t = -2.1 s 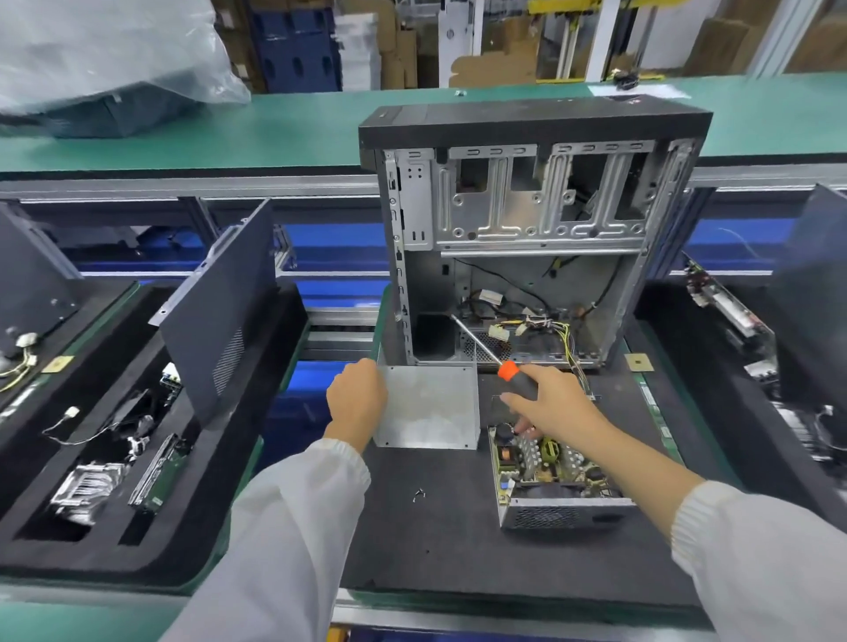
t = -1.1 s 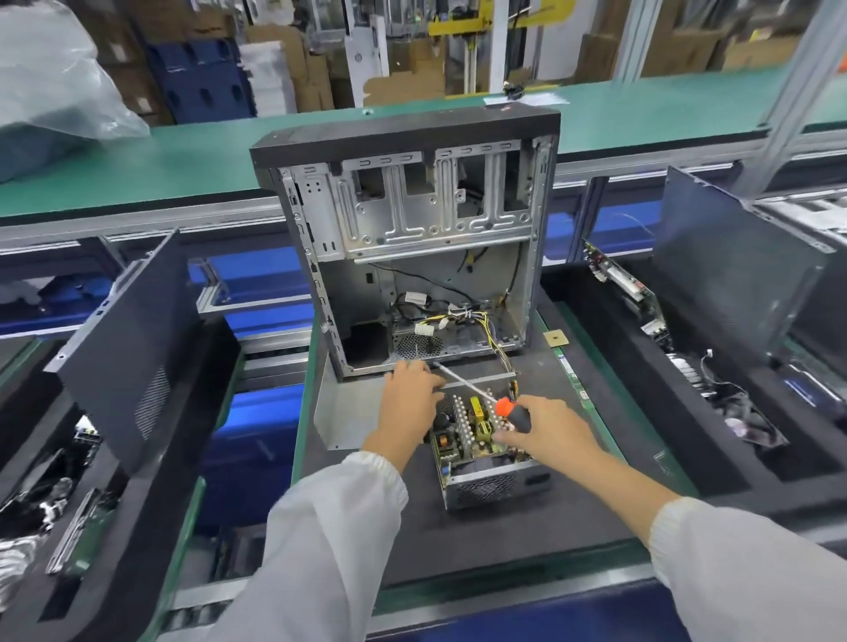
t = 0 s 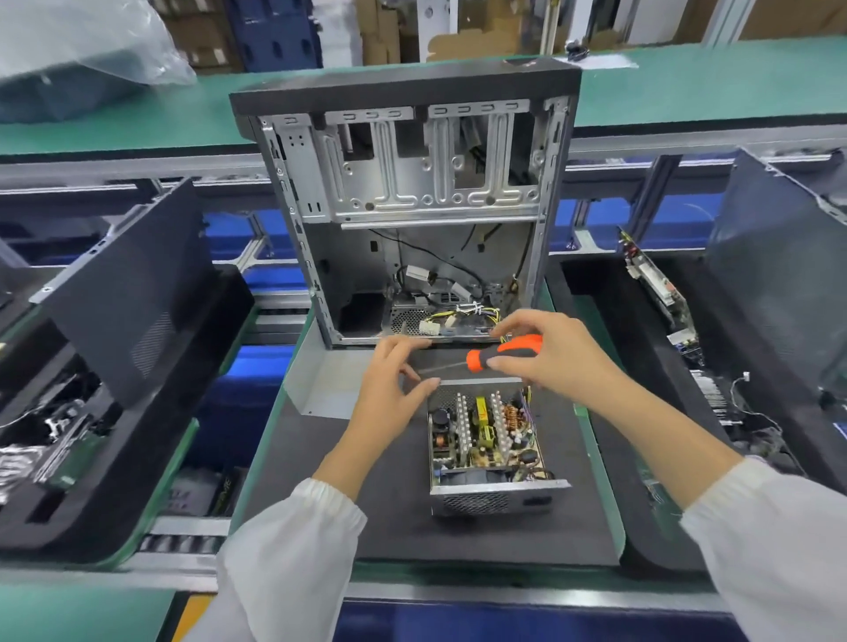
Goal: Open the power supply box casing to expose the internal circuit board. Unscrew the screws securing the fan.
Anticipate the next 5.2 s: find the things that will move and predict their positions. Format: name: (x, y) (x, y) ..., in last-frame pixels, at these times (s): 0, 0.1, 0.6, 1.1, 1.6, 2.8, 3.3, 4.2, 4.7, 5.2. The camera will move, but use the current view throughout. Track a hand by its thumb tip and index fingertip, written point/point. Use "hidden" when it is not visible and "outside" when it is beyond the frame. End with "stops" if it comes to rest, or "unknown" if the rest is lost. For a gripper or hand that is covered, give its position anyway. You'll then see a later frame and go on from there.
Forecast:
orange and black screwdriver: (476, 360) (483, 365) (551, 358) (554, 414) (560, 458) (595, 371) (566, 290) (523, 292) (532, 294) (526, 311)
power supply unit: (487, 447) (487, 447) (500, 445) (500, 443) (498, 445) (510, 450) (504, 400) stops
left hand: (436, 378)/(433, 344) (438, 387)/(437, 358) (513, 454)/(499, 448) (510, 475)/(504, 470) (507, 468)/(507, 471) (513, 421)/(513, 418) (505, 360)/(509, 356) (508, 366)/(510, 343) (514, 339)/(516, 345) (517, 347)/(515, 354)
right hand: (485, 358)/(492, 339) (488, 351)/(505, 337) (537, 327)/(548, 313) (542, 430)/(536, 432) (551, 473)/(538, 467) (579, 305)/(594, 327) (589, 193)/(591, 229) (492, 236)/(550, 240) (556, 263)/(517, 271) (552, 304)/(560, 291)

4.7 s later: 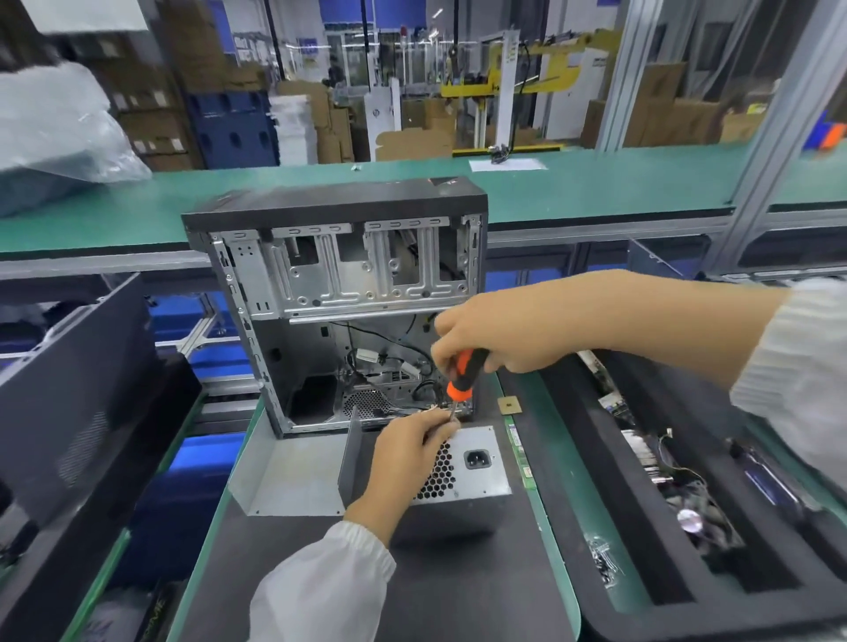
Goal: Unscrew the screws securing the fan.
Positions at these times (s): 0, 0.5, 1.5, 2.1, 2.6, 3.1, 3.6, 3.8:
orange and black screwdriver: (461, 387) (457, 402) (463, 411) (462, 401) (454, 404) (457, 400) (447, 394) (456, 386)
power supply unit: (450, 477) (455, 482) (462, 497) (458, 491) (457, 495) (453, 490) (450, 484) (448, 480)
left hand: (456, 421)/(459, 426) (458, 430)/(458, 436) (459, 448)/(459, 456) (457, 438)/(455, 445) (456, 441)/(453, 448) (458, 455)/(455, 438) (451, 434)/(455, 429) (448, 425)/(443, 428)
right hand: (478, 358)/(447, 366) (478, 395)/(485, 382) (442, 397)/(483, 410) (472, 381)/(500, 373) (449, 379)/(487, 374) (466, 361)/(453, 351) (450, 365)/(433, 347) (466, 368)/(462, 350)

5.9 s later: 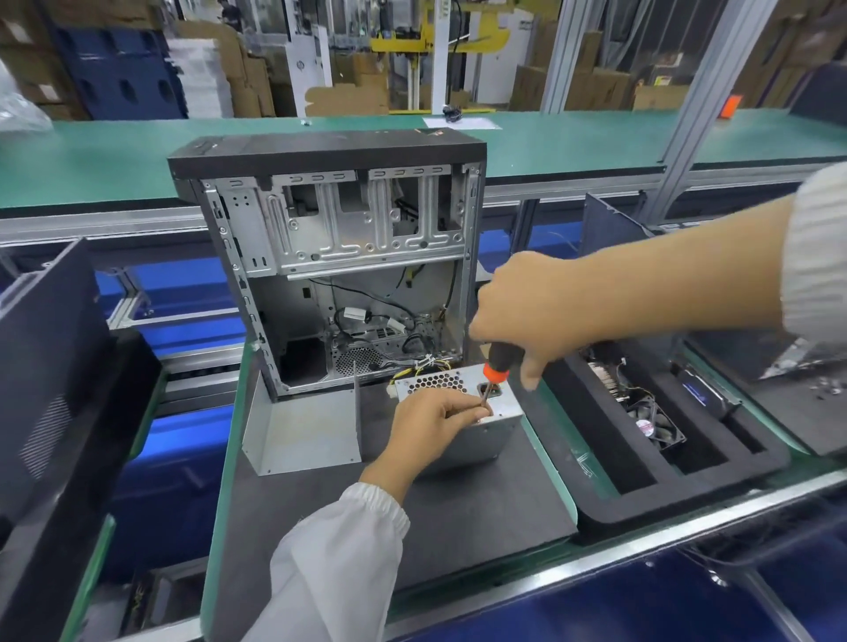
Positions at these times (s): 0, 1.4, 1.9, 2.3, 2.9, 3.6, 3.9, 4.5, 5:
orange and black screwdriver: (498, 368) (485, 384) (494, 382) (505, 371) (500, 368) (508, 374) (478, 329) (448, 346) (430, 338)
left hand: (487, 409)/(489, 410) (493, 406)/(487, 416) (495, 408)/(493, 419) (496, 409)/(497, 415) (474, 416)/(479, 408) (485, 418)/(477, 414) (425, 362)/(419, 369) (397, 373)/(399, 395) (403, 379)/(383, 402)
right hand: (518, 366)/(520, 323) (495, 331)/(490, 338) (523, 342)/(483, 337) (518, 355)/(534, 340) (514, 334)/(494, 322) (534, 352)/(528, 351) (505, 309)/(503, 308) (461, 332)/(480, 326) (441, 328)/(453, 319)

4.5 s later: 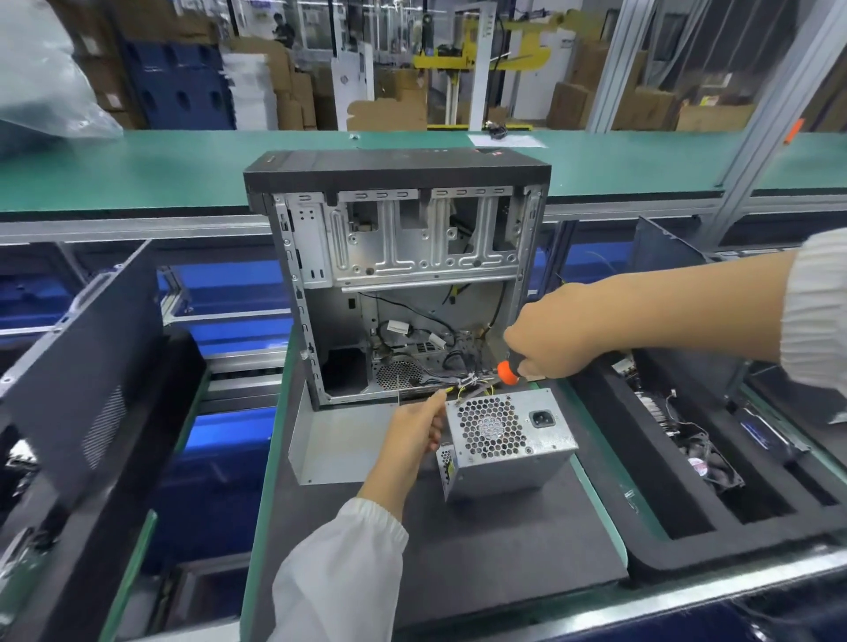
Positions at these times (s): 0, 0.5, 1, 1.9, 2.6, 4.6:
orange and black screwdriver: (507, 372) (489, 362) (466, 356) (475, 345) (471, 339) (480, 344)
left hand: (445, 393)/(448, 417) (450, 400)/(432, 423) (450, 402)/(454, 424) (469, 373)/(470, 375) (467, 357)/(478, 351) (462, 397)/(463, 395)
right hand: (523, 359)/(541, 353) (502, 353)/(514, 345) (458, 355)/(465, 344) (460, 333)/(494, 329) (476, 318)/(460, 302) (492, 313)/(482, 307)

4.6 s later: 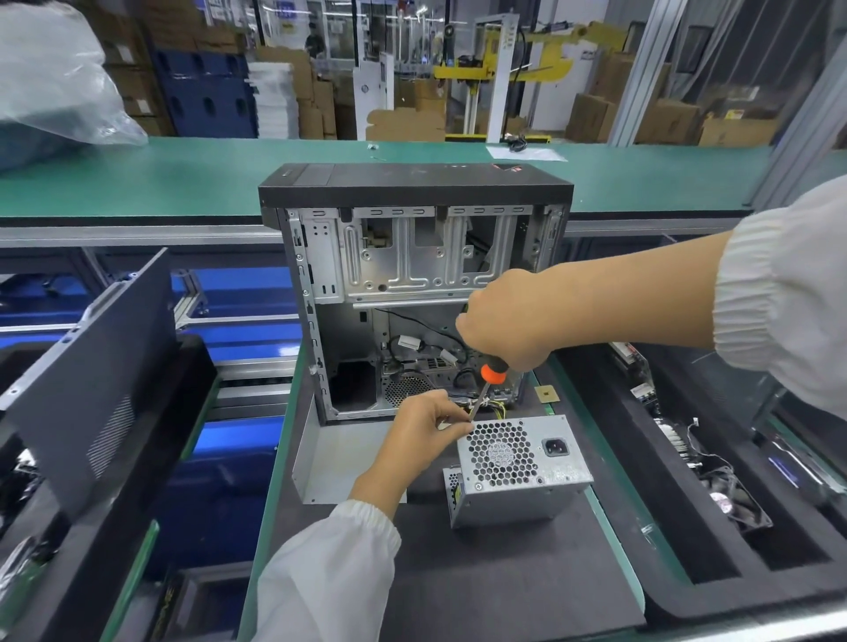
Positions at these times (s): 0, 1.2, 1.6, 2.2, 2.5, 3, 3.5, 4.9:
orange and black screwdriver: (494, 372) (532, 433) (532, 435) (532, 435) (531, 439) (524, 426) (529, 424) (498, 448)
power supply unit: (519, 467) (522, 478) (524, 482) (526, 485) (528, 485) (531, 487) (528, 485) (517, 495)
left hand: (472, 423)/(474, 420) (471, 463)/(431, 489) (473, 465)/(436, 496) (470, 465)/(433, 498) (470, 468)/(434, 496) (472, 469)/(449, 510) (477, 479)/(479, 500) (476, 470)/(444, 501)
right hand: (507, 341)/(496, 333) (560, 428)/(563, 410) (561, 425)/(565, 412) (563, 425)/(563, 409) (561, 427)/(572, 411) (520, 413)/(549, 420) (529, 413)/(559, 421) (494, 413)/(518, 400)

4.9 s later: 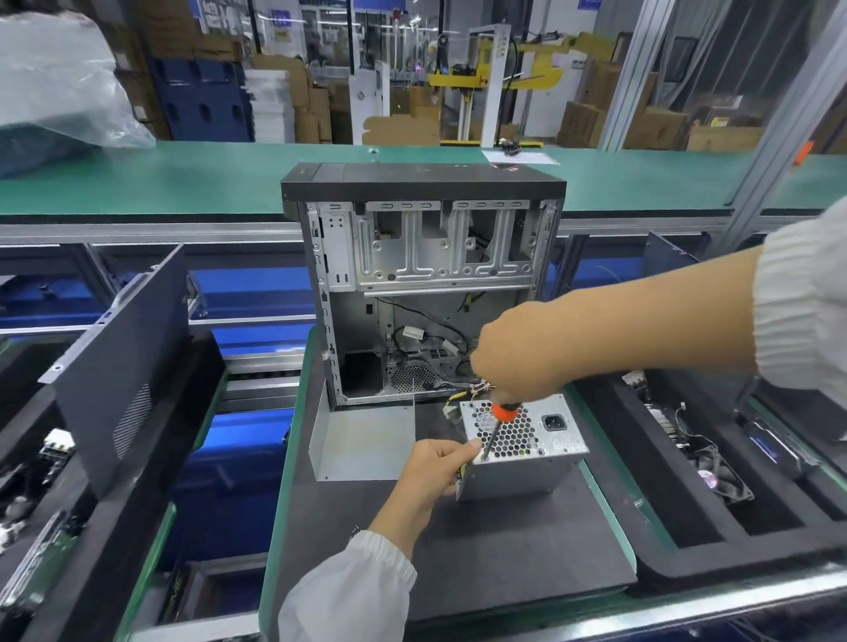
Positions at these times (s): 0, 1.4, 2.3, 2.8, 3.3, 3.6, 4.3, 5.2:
orange and black screwdriver: (503, 410) (496, 420) (505, 399) (510, 387) (462, 426) (465, 433) (554, 365) (611, 370)
power supply unit: (521, 445) (516, 441) (505, 458) (505, 458) (505, 458) (505, 458) (577, 438) (587, 425)
left hand: (481, 441)/(452, 467) (481, 444)/(460, 468) (482, 455)/(486, 449) (430, 423)/(433, 431) (324, 507)/(344, 488) (344, 519)/(373, 499) (480, 419)/(478, 408) (551, 468)/(523, 387)
right hand: (499, 380)/(520, 369) (507, 381)/(493, 369) unknown

